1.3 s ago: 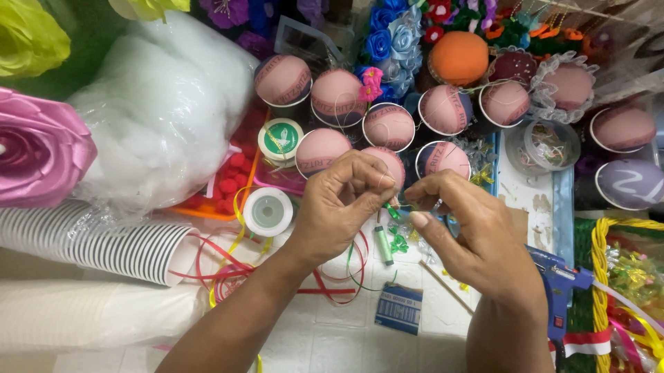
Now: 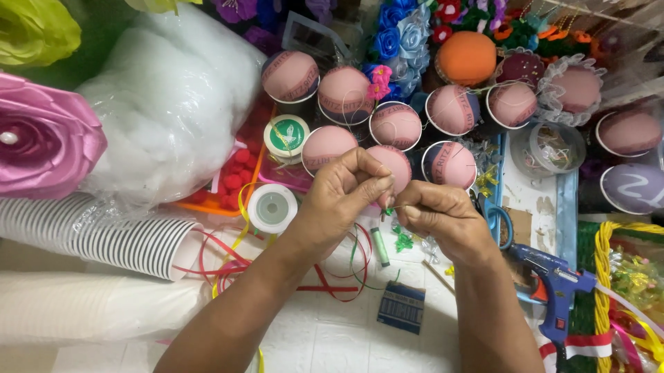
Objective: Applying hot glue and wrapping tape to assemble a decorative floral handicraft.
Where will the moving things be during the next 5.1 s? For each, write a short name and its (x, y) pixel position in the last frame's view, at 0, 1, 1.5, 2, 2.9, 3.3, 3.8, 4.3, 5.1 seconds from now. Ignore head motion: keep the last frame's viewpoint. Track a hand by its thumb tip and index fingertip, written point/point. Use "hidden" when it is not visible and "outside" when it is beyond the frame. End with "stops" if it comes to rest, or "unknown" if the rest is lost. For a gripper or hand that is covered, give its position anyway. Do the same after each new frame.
thin wire with green bead: (390, 210) (373, 269) (366, 271) (365, 268) (374, 266) (374, 264) (372, 261) (374, 261) (378, 260)
left hand: (389, 178)/(386, 172) (373, 266)/(377, 213) (364, 265)/(370, 220) (361, 258)/(367, 224) (366, 268)/(375, 232) (367, 266)/(376, 229) (360, 257)/(365, 222) (367, 264)/(367, 233) (365, 259)/(369, 250)
right hand: (406, 206)/(399, 221) (379, 282)/(379, 291) (381, 271)/(376, 276) (379, 264)/(376, 266) (383, 258)/(375, 262) (382, 259)/(385, 258) (385, 258)/(370, 251) (383, 259)/(377, 261) (393, 258)/(384, 263)

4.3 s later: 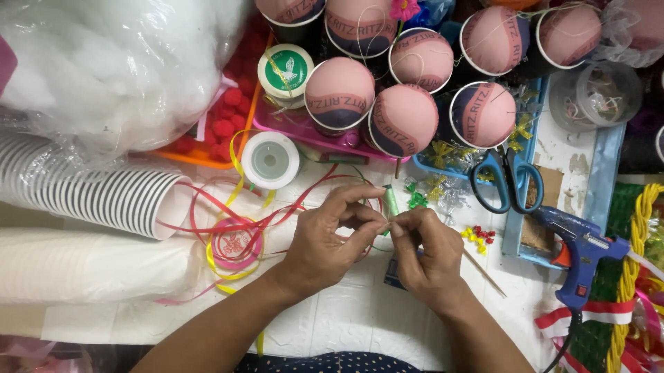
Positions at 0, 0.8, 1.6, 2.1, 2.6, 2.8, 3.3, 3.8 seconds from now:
left hand: (380, 230)/(382, 194) (380, 224)/(385, 215) (396, 242)/(386, 247) (388, 234)/(389, 229) (378, 235)/(378, 222) (389, 240)/(390, 236) (389, 228)/(390, 222) (382, 228)/(384, 224)
right hand: (399, 224)/(391, 225) (410, 222)/(398, 227) (405, 229)/(404, 230) (405, 223)/(400, 225) (407, 219)/(404, 227) (405, 222)/(405, 226) (404, 225)/(403, 230) (401, 224)/(401, 232)

